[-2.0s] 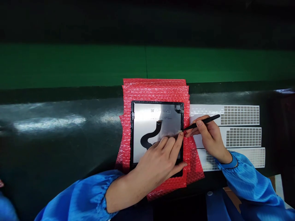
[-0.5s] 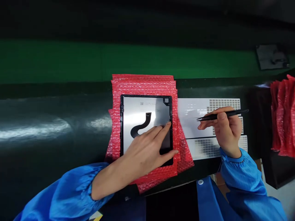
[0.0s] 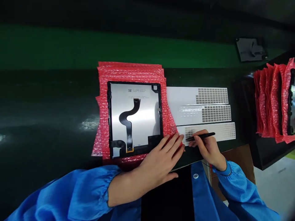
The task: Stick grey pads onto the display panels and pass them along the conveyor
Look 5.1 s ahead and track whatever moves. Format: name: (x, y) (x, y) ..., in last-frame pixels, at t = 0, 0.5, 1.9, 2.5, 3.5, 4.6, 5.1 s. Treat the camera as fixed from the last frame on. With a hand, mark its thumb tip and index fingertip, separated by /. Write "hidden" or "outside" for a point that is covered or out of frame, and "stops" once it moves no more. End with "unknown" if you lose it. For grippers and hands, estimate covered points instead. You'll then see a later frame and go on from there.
black tweezers: (201, 136) (201, 138) (130, 90) (129, 90) (181, 86) (198, 94) (197, 94)
display panel with flex cable: (135, 119) (135, 119) (135, 119) (135, 119) (138, 121) (146, 86) (130, 26)
red bubble-wrap bag: (134, 120) (134, 120) (134, 120) (134, 120) (132, 125) (141, 91) (133, 27)
left hand: (181, 176)/(184, 146) (178, 175)/(183, 146) (140, 133)/(144, 120) (138, 138)/(143, 123) (101, 112)/(101, 119) (120, 54)/(110, 48) outside
right hand: (195, 136)/(193, 136) (193, 138)/(191, 141) (116, 90)/(124, 96) (115, 89)/(123, 95) (175, 80)/(175, 89) (197, 89)/(192, 95) (198, 88)/(190, 95)

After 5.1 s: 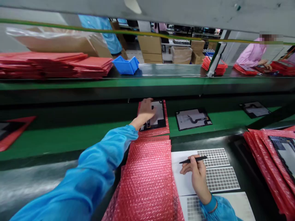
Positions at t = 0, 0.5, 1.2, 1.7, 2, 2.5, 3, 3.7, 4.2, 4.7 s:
black tweezers: (194, 160) (194, 160) (215, 161) (208, 153) (208, 151) (208, 150) (184, 153) (177, 152) (178, 152) (179, 150)
display panel with flex cable: (153, 115) (144, 114) stops
display panel with flex cable: (193, 118) (178, 140) (149, 181) (150, 174) stops
red bubble-wrap bag: (153, 120) (143, 120) stops
right hand: (192, 157)/(189, 159) (194, 157)/(190, 159) (225, 159)/(215, 158) (205, 151)/(205, 153) (204, 150)/(204, 153) (205, 148)/(205, 151) (181, 151)/(183, 154) (173, 151)/(175, 154) (174, 151)/(175, 154) (176, 148)/(178, 151)

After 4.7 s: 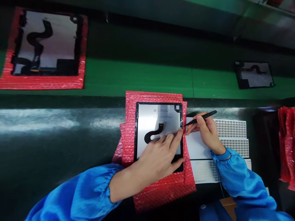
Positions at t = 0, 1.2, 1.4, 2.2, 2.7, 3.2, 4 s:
black tweezers: (200, 118) (216, 162) (216, 162) (215, 158) (220, 153) (157, 115) (157, 115)
left hand: (180, 155)/(180, 130) (194, 216)/(196, 174) (193, 216)/(196, 174) (189, 215)/(197, 174) outside/(190, 184) (171, 174)/(162, 134) (164, 177)/(158, 144)
right hand: (198, 115)/(195, 118) (209, 163)/(206, 160) (209, 162)/(206, 160) (210, 157)/(208, 157) (216, 149)/(213, 150) (147, 111)/(154, 116) (147, 112)/(151, 117)

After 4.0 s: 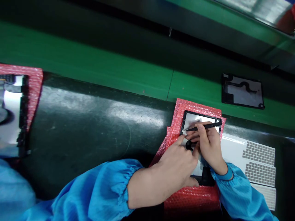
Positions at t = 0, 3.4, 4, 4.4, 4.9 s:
black tweezers: (204, 126) outside outside (281, 166) (261, 152)
display panel with flex cable: (242, 91) (197, 95) (189, 166) (190, 163) (190, 163)
left hand: (197, 186)/(191, 152) (216, 133)/(205, 128) (212, 209)/(202, 195) outside (237, 182)/(239, 157)
right hand: (198, 123)/(194, 126) outside outside/(289, 191) (284, 164)/(271, 160) (259, 150)/(251, 148)

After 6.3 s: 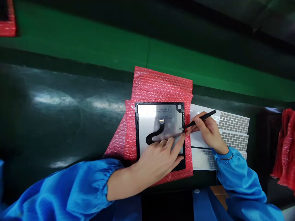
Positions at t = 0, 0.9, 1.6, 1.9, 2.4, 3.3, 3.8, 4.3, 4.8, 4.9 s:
black tweezers: (201, 119) (200, 119) (222, 157) (216, 154) (214, 153) (215, 152) (216, 150) (161, 116) (155, 114) (154, 114)
left hand: (178, 154)/(183, 135) (179, 153)/(183, 130) (186, 157)/(187, 134) (193, 195)/(195, 160) (193, 192)/(194, 158) (189, 186)/(195, 157) (189, 190)/(196, 162) (168, 165)/(168, 133) (164, 159)/(168, 137) (161, 156)/(167, 137)
right hand: (195, 117)/(194, 121) (194, 118)/(193, 122) (217, 156)/(211, 154) (210, 154)/(205, 151) (208, 153)/(206, 150) (210, 150)/(208, 150) (212, 148)/(211, 148) (149, 115)/(158, 118) (145, 113)/(152, 117) (144, 113)/(151, 117)

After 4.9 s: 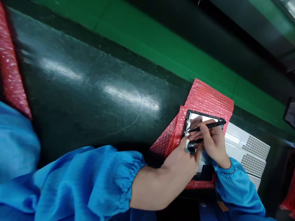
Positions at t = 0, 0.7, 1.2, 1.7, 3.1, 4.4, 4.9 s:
black tweezers: (207, 126) (209, 124) (268, 157) (261, 157) (252, 154) (257, 153) (261, 152)
display panel with flex cable: (202, 145) (202, 145) (197, 147) (201, 151) (197, 138) (219, 54) (219, 54)
display panel with flex cable: (290, 114) (290, 114) (290, 114) (290, 114) (290, 114) (256, 98) (283, 85)
red bubble-wrap bag: (200, 147) (200, 147) (195, 151) (197, 157) (191, 139) (211, 57) (211, 57)
left hand: (190, 163)/(199, 146) (190, 165)/(199, 142) (176, 131)/(169, 129) (193, 134)/(186, 140) (213, 134)/(202, 109) (248, 94)/(241, 88) outside/(294, 56)
right hand: (200, 124)/(199, 127) (203, 120)/(200, 124) (268, 154)/(256, 152) (266, 156)/(251, 151) (258, 153)/(243, 148) (267, 153)/(247, 146) (270, 154)/(251, 146)

